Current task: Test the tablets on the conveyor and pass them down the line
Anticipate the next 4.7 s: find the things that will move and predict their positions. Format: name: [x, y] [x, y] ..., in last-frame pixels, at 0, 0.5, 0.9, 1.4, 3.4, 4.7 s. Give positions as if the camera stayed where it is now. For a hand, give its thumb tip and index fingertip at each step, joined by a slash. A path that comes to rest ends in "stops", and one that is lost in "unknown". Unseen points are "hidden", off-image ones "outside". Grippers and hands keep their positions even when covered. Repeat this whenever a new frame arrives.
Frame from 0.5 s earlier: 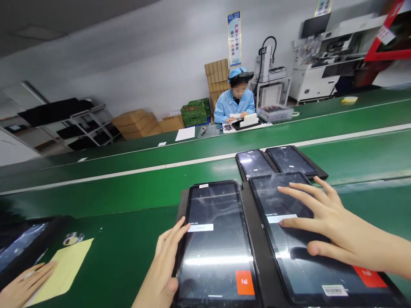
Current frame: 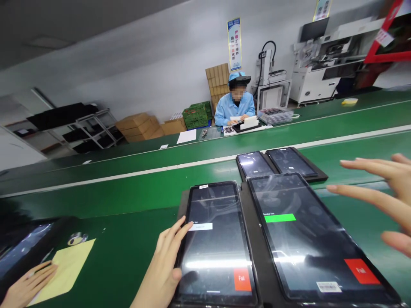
black tablet: [303, 233] [303, 233] [303, 233] [303, 233] [297, 217] [304, 233]
left hand: [183, 276]/[193, 225] [196, 220]/[202, 201] [236, 210]/[237, 187] [228, 206]/[233, 195] [242, 197]/[249, 186] [206, 182]/[210, 174]
right hand: [355, 235]/[318, 194] [307, 202]/[284, 186] [297, 183]/[283, 183] [308, 181]/[288, 189] [297, 131]/[298, 151] [317, 175]/[293, 180]

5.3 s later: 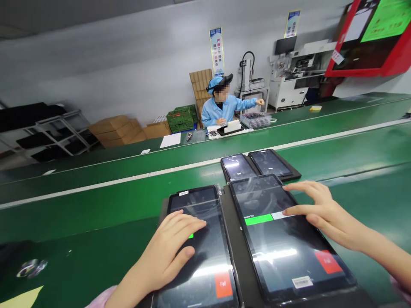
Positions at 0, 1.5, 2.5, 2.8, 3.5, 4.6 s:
left hand: [195, 251]/[207, 227] [223, 208]/[222, 205] [220, 194]/[222, 204] [222, 196]/[222, 210] [221, 194]/[221, 204] [174, 204]/[177, 190]
right hand: [304, 218]/[284, 219] [290, 196]/[287, 192] [292, 197]/[287, 191] [291, 197]/[287, 192] [292, 195]/[289, 195] [288, 195]/[284, 188]

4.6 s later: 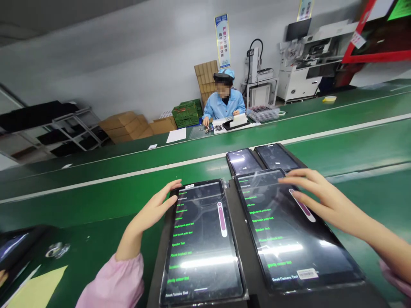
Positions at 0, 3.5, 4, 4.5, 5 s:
black foam tray: [243, 240] hidden hidden [385, 174] [385, 174]
black tablet: [202, 240] hidden hidden hidden outside
black tablet: [288, 226] hidden hidden hidden outside
black tablet: hidden [204, 232] [204, 232] [204, 232] [202, 220]

